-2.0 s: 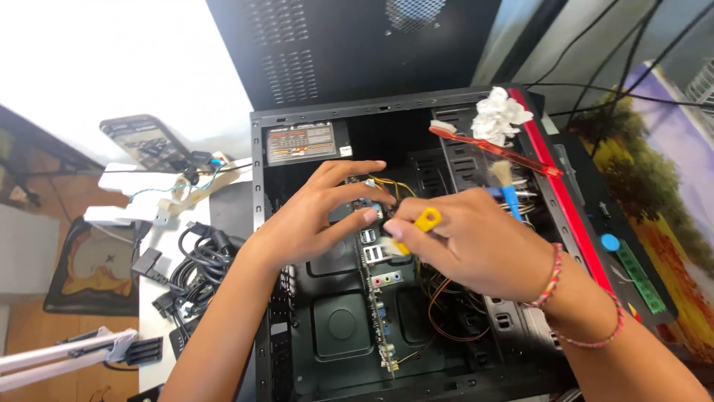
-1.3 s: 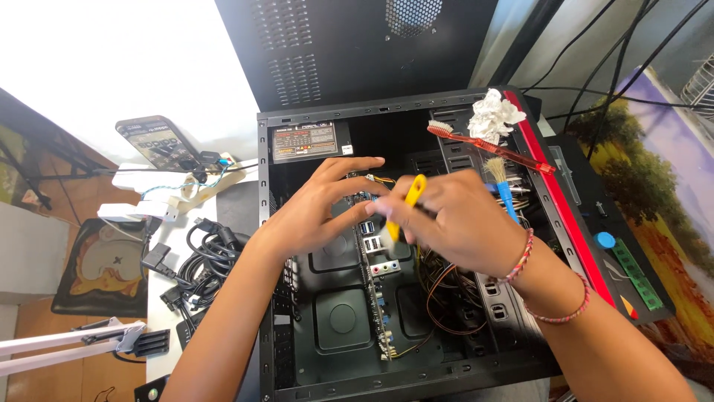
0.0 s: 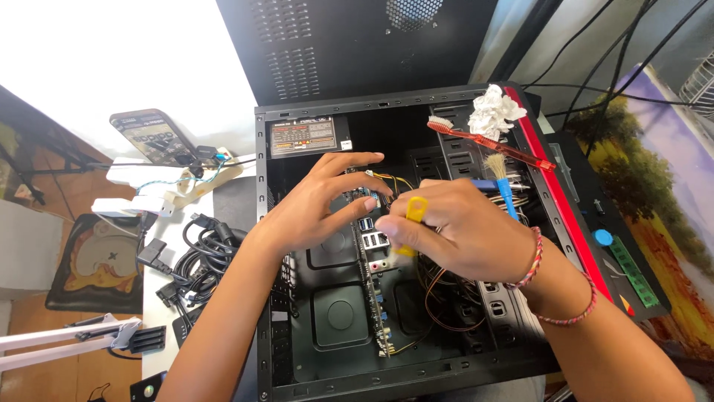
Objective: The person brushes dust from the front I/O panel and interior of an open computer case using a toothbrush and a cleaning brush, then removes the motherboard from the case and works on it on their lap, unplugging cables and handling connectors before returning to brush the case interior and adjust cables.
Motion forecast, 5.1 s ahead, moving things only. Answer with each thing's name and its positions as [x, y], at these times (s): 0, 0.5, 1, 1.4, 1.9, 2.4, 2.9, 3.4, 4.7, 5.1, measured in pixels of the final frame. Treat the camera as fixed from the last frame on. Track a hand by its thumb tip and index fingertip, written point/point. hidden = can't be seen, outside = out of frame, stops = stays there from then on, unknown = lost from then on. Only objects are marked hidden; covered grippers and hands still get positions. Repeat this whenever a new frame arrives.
yellow-handled cleaning brush: [411, 231] [405, 233] [405, 228] [418, 220] [406, 232] [404, 230] [411, 230] [408, 240] [415, 218] [408, 157]
left hand: [375, 205]/[385, 193] [375, 205]/[385, 194] [376, 205]/[386, 193] [376, 206]/[385, 194] [375, 205]/[384, 194] [374, 206]/[385, 196] [376, 205]/[385, 195] [375, 204]/[385, 194] [375, 208]/[367, 132] [375, 210]/[360, 128]
right hand: [385, 230]/[404, 249] [382, 235]/[398, 249] [386, 231]/[391, 239] [401, 230]/[394, 237] [387, 246]/[387, 251] [394, 218]/[394, 242] [388, 221]/[402, 241] [385, 242]/[398, 256] [401, 209]/[401, 222] [402, 162]/[384, 160]

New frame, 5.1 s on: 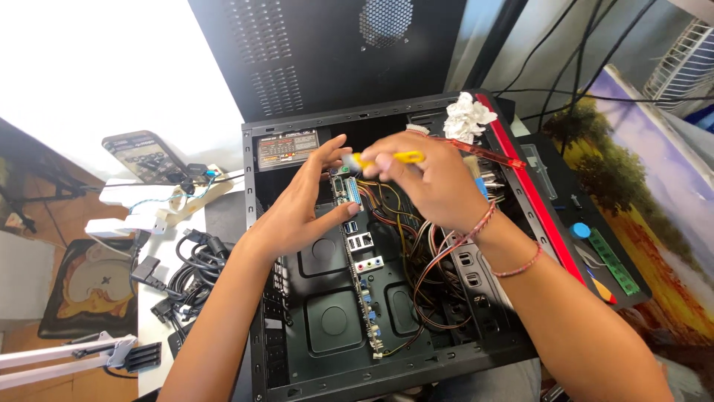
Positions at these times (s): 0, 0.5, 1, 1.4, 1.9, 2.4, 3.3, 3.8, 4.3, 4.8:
yellow-handled cleaning brush: [383, 159] [458, 152] [492, 167] [459, 140] [432, 154] [435, 162] [441, 176] stops
ASUS motherboard with blue slots: [358, 259] [363, 265] [363, 266] [363, 265] [364, 266] [359, 266] [351, 264] [352, 267] [347, 268] [335, 267]
left hand: [358, 211]/[340, 135] [359, 211]/[363, 180] [357, 211]/[363, 191] [358, 211]/[362, 190] [357, 212]/[363, 192] [355, 213]/[359, 192] [352, 215]/[351, 187] [354, 221]/[348, 184] [353, 222]/[345, 171] [321, 218]/[313, 176]
right hand: [379, 164]/[363, 164] [439, 135]/[453, 147] [472, 154]/[484, 146] [459, 133]/[453, 114] [437, 168]/[440, 154] [402, 173]/[412, 163] [377, 293]/[367, 270] [369, 293]/[361, 277] [372, 293]/[366, 277] [376, 284]/[368, 272]

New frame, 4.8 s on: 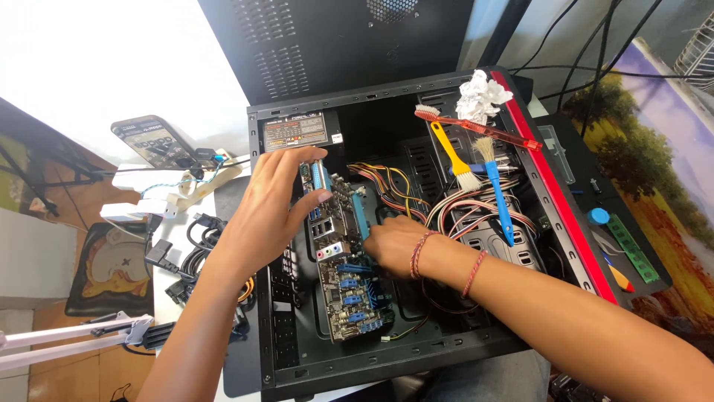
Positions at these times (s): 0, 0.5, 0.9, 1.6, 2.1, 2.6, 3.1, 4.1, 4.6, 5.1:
ASUS motherboard with blue slots: [344, 247] [335, 248] [337, 250] [342, 252] [358, 257] [443, 290] [679, 377] outside outside outside
left hand: [329, 195]/[320, 152] [288, 201]/[275, 160] [277, 206]/[261, 167] [264, 209]/[253, 175] [267, 208]/[256, 176] [343, 215]/[342, 176] [591, 235]/[586, 189] outside outside outside
right hand: [385, 265]/[377, 252] [390, 247]/[396, 242] [393, 241]/[403, 237] [394, 247]/[419, 242] [417, 257]/[434, 250] [520, 313]/[520, 297] outside outside outside outside

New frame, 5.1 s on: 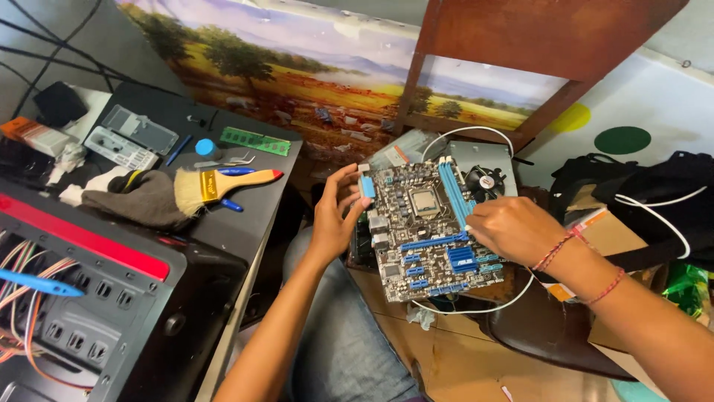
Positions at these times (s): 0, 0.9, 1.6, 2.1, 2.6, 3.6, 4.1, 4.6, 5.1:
ASUS motherboard with blue slots: [427, 229] [415, 234] [411, 230] [415, 229] [418, 228] [419, 228] [419, 229] [418, 221] [414, 222]
left hand: [368, 200]/[353, 166] [375, 209]/[362, 186] [370, 204]/[363, 186] [375, 206]/[367, 188] [377, 204]/[371, 187] [377, 206]/[370, 188] [378, 212]/[373, 191] [378, 217]/[375, 198] [380, 237]/[380, 223]
right hand: [472, 234]/[482, 228] [453, 244]/[456, 239] [443, 239]/[445, 234] [445, 238]/[449, 235] [447, 236]/[451, 233] [452, 240]/[452, 230] [459, 230]/[462, 221] [471, 207]/[482, 162] [419, 229]/[419, 212]

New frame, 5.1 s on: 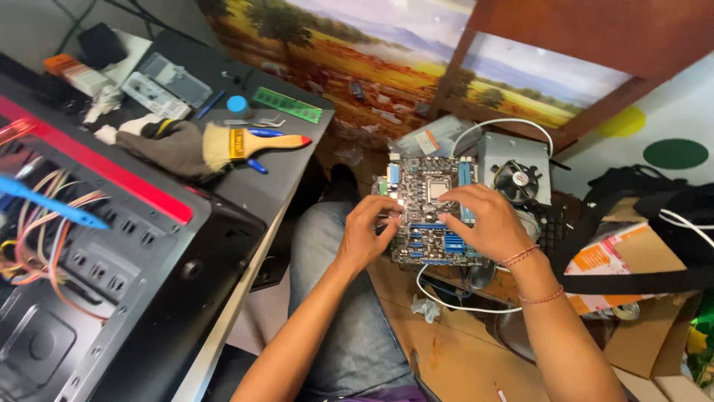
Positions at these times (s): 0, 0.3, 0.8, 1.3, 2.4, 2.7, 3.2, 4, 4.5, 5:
black CPU cooler fan: [518, 181] [518, 181] [514, 179] [523, 178] [505, 223] [509, 221] [516, 223] stops
left hand: [397, 219]/[400, 205] [372, 214]/[370, 204] [411, 211]/[410, 200] [437, 210]/[438, 201] [400, 207]/[396, 193] [400, 208]/[393, 194] [404, 216]/[395, 200] [405, 218]/[400, 202] [405, 214]/[402, 198] [405, 208]/[402, 192]
right hand: [441, 217]/[444, 200] [442, 218]/[449, 210] [492, 185]/[533, 156] [497, 198]/[526, 160] [486, 251]/[505, 200] [490, 253]/[516, 214] [483, 262]/[481, 248] [478, 264]/[473, 247] [476, 262]/[473, 246] [473, 260]/[470, 244]

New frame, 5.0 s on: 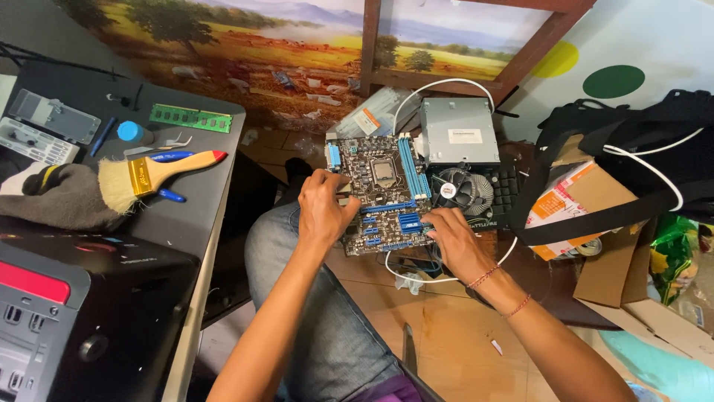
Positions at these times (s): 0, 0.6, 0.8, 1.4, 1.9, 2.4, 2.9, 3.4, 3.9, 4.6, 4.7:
ASUS motherboard with blue slots: [384, 193] [385, 188] [396, 181] [461, 160] [466, 159] [466, 159] [468, 156] [472, 149] stops
black CPU cooler fan: [450, 191] [450, 191] [450, 191] [450, 191] [450, 191] [450, 191] [450, 191] [456, 199] [452, 204] [451, 214] [446, 219]
left hand: [353, 197]/[346, 180] [353, 189]/[347, 172] [358, 182]/[353, 164] [419, 155]/[413, 137] [430, 151]/[425, 133] [430, 151]/[425, 135] [434, 147]/[424, 132] [456, 229]/[427, 203] [451, 231]/[425, 213] [446, 247]/[420, 217] [439, 250]/[415, 220]
right hand: [431, 234]/[424, 219] [433, 232]/[428, 217] [446, 225]/[440, 209] [513, 197]/[508, 183] [516, 200]/[513, 185] [514, 200]/[510, 186] [516, 199]/[513, 185] [521, 187]/[517, 176] stops

